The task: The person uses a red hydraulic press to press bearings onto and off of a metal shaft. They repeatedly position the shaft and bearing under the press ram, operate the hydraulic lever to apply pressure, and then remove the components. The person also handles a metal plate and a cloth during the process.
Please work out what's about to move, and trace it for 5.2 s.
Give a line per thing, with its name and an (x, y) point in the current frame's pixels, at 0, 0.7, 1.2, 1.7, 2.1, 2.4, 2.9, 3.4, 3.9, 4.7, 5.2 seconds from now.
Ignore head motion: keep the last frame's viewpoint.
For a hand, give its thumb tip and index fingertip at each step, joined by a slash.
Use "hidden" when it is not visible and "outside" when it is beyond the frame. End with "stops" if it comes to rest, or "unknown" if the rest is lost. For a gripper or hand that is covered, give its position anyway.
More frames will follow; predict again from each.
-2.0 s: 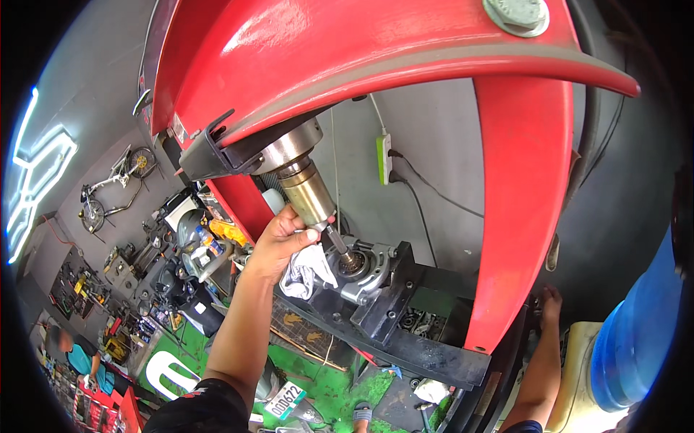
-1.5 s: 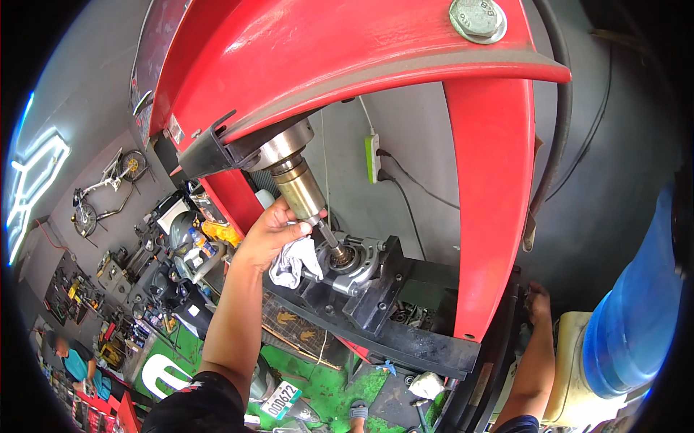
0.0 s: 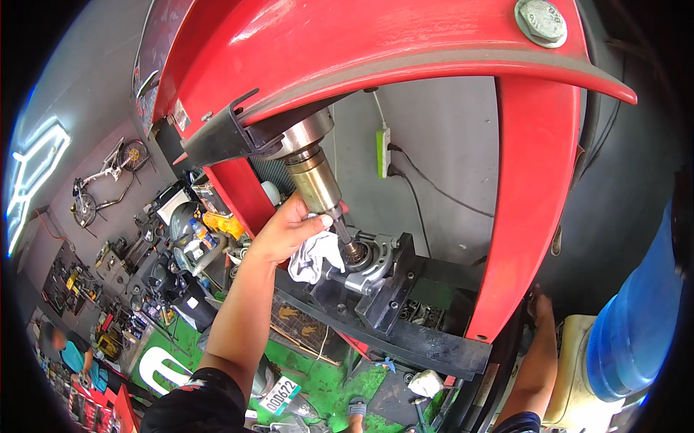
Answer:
white cloth rag: (314, 257) (313, 260) (328, 247) (326, 262) (342, 257) (343, 258) (337, 261) (338, 260) (340, 258) (323, 257) (243, 279)
black press pump lever: hidden hidden hidden outside (622, 368) outside (559, 414) (611, 289) outside (606, 282) outside
left hand: (330, 222)/(333, 195) (330, 222)/(329, 193) (338, 220)/(338, 188) (344, 221)/(344, 186) (353, 218)/(350, 183) (352, 217)/(345, 178) (350, 220)/(346, 184) (351, 218)/(347, 183) (351, 218)/(348, 183) (337, 219)/(325, 172) (237, 248)/(241, 251)
right hand: (536, 286)/(530, 292) (535, 279)/(534, 287) (537, 281)/(543, 286) (480, 432)/(473, 432) (643, 295)/(593, 316) (532, 401)/(486, 429) (601, 334)/(540, 371) (623, 274)/(568, 289) (583, 347)/(529, 374) (608, 257)/(569, 282) (497, 405)/(491, 413)

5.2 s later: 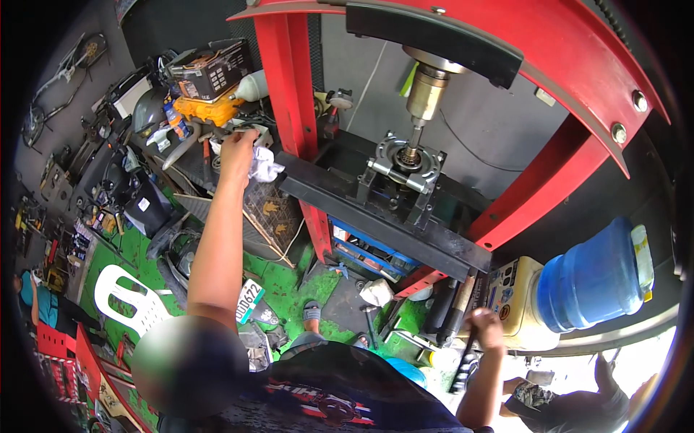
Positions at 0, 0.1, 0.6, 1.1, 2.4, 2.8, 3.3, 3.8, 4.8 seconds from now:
white cloth rag: (264, 165) (259, 159) (195, 173) (234, 124) stops
black press pump lever: (466, 357) (520, 339) (452, 367) (570, 288) (445, 361) (438, 330) stops
small metal sprocket sleeve: hidden hidden hidden hidden hidden (411, 153) (452, 131) (302, 221) (223, 188)
left hand: (256, 130)/(258, 134) (240, 133)/(242, 133) (189, 174)/(190, 170) (218, 120)/(213, 129) (352, 141)/(350, 128) (262, 199)/(268, 190) (264, 208)/(274, 200) (315, 220)/(336, 233) (235, 192)/(229, 187)
right hand: (479, 310)/(472, 317) (532, 280)/(508, 289) (472, 327)/(471, 326) (562, 263)/(544, 264) (455, 323)/(457, 325) (412, 160)/(428, 158) (448, 129)/(450, 127) (318, 242)/(319, 220) (445, 184)/(455, 173)

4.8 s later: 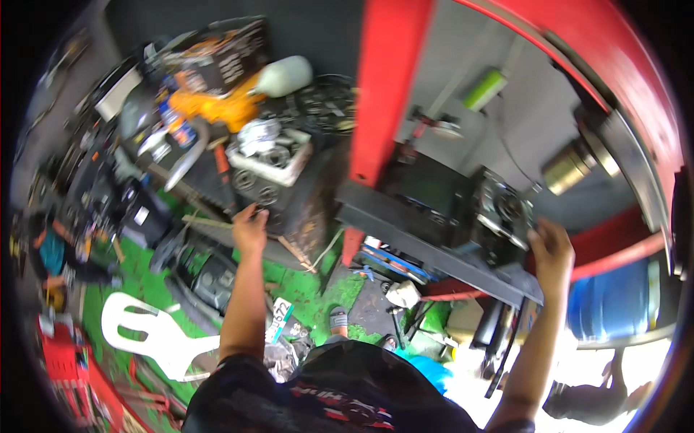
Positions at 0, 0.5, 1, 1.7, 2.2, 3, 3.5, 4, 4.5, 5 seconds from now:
silver bearing separator plate: (503, 211) (503, 211) (503, 211) (503, 211) (503, 211) (503, 211) (503, 211) (503, 211) (490, 208) (517, 182)
steel ball bearing: (507, 206) (511, 209) (552, 205) (341, 278) (265, 181) stops
left hand: (266, 212)/(257, 205) (267, 247)/(264, 239) (325, 292)/(323, 285) (333, 277)/(328, 288) (262, 179)/(257, 192) (247, 175)/(248, 168) (319, 120)/(315, 111) (302, 112)/(290, 100) (370, 279)/(370, 271) (364, 292)/(365, 287)
right hand: (534, 235)/(541, 222) (509, 227)/(521, 213) (546, 206)/(557, 186) (356, 307)/(361, 262) (409, 305)/(411, 294) (427, 315)/(429, 305) (426, 325)/(432, 316) (515, 269)/(547, 221) (497, 193)/(497, 185) (540, 169)/(531, 165)

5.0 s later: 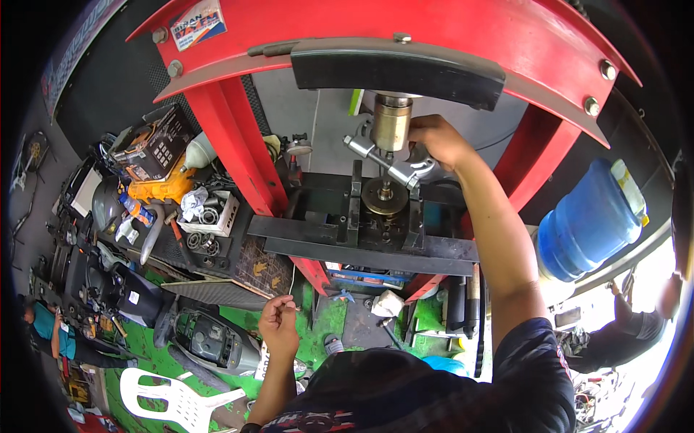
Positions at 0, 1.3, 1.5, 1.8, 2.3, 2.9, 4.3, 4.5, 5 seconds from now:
silver bearing separator plate: (388, 158) (447, 246) (447, 246) (445, 244) (450, 249) (453, 254) stops
metal crankshaft: (385, 196) (385, 197) (385, 196) (387, 194) (324, 220) (275, 350) (199, 339) (198, 339) (199, 345)
steel ball bearing: (206, 240) (206, 240) (206, 240) (206, 240) (206, 240) (206, 240) (220, 243) (216, 240) (205, 230)
steel ball bearing: (211, 248) (211, 248) (211, 248) (211, 248) (211, 248) (211, 248) (217, 247) (213, 245) (199, 236)
left hand: (289, 303)/(289, 299) (397, 185)/(387, 180) (395, 183)/(385, 179) (392, 179)/(385, 165) (276, 189)/(305, 177) (241, 340)/(261, 326) (178, 333)/(190, 320) (177, 332)/(189, 319) (176, 339)/(190, 326)
right hand: (404, 135)/(400, 137) (468, 244)/(476, 245) (468, 250)/(480, 244) (463, 252)/(478, 246) (466, 259)/(483, 247) (335, 318)/(332, 311) (228, 255)/(225, 246) (222, 252)/(222, 241) (209, 247)/(210, 235)

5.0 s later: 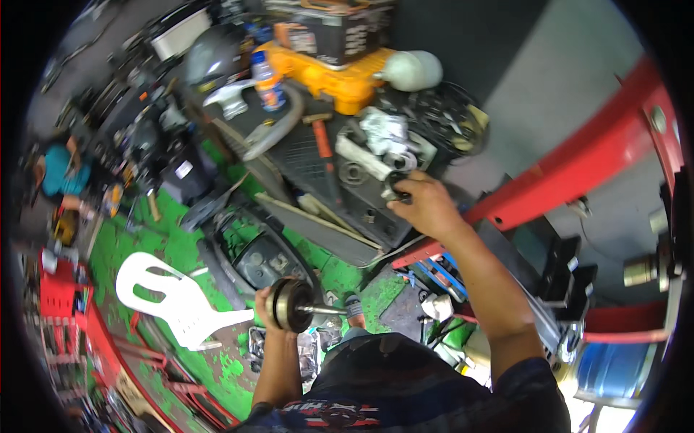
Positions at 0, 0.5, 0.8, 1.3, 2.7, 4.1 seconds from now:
metal crankshaft: (291, 305) (298, 288) (317, 283) (317, 309) (293, 350) (304, 383)
steel ball bearing: (398, 183) (479, 283) (531, 291) (464, 315) (403, 218) hidden
steel ball bearing: (396, 192) (461, 285) (504, 287) (454, 314) (405, 221) hidden
left hand: (261, 288)/(289, 277) (265, 272)/(296, 268) (291, 257)/(316, 266) (291, 290)/(321, 281) (264, 337)/(288, 325) (276, 380)/(290, 366)
right hand: (392, 207)/(396, 190) (453, 308)/(459, 293) (489, 313)/(504, 293) (456, 332)/(464, 317) (406, 212)/(402, 195) (370, 235)/(371, 212)

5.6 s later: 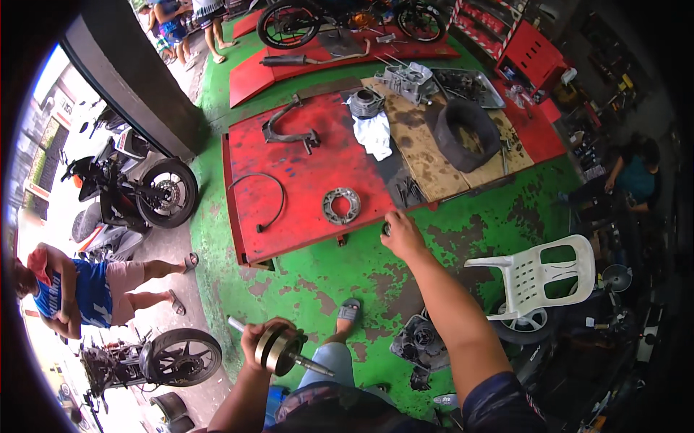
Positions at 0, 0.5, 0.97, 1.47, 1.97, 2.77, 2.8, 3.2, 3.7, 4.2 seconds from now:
metal crankshaft: (280, 350) (262, 330) (316, 327) (428, 381) (480, 390) outside outside outside outside outside
small metal sprocket sleeve: (387, 228) (369, 168) hidden hidden hidden hidden hidden hidden hidden hidden
left hand: (255, 325)/(286, 324) (234, 303)/(267, 304) (341, 334)/(338, 318) (440, 360)/(450, 376) (497, 382)/(494, 385) outside/(524, 432) outside/(524, 432) outside outside outside/(521, 426)
right hand: (384, 236)/(389, 218) (363, 213)/(367, 184) (395, 381)/(410, 367) outside outside unknown

